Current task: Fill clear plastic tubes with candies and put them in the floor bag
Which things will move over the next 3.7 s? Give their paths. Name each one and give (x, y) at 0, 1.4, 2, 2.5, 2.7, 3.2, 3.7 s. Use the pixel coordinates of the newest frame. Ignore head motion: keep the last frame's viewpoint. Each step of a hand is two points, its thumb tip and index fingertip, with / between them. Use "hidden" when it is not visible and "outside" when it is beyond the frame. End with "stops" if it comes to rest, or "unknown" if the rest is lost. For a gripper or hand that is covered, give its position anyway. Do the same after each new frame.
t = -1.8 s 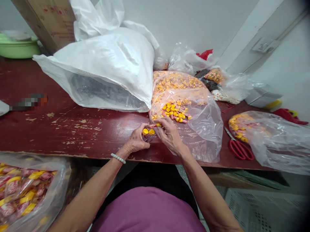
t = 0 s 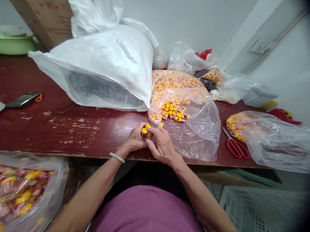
clear plastic tube of candies: (146, 133) (151, 134) (138, 143) (136, 152) (136, 161) (122, 179) hidden
left hand: (149, 142)/(149, 129) (153, 143)/(152, 129) (148, 156)/(148, 145) (142, 168)/(150, 152) (138, 176)/(148, 160) (128, 189)/(134, 172) unknown
right hand: (150, 140)/(148, 130) (160, 147)/(154, 127) (137, 155)/(135, 137) (137, 166)/(140, 136) (136, 172)/(136, 142) (124, 188)/(117, 160) (124, 182)/(118, 166)

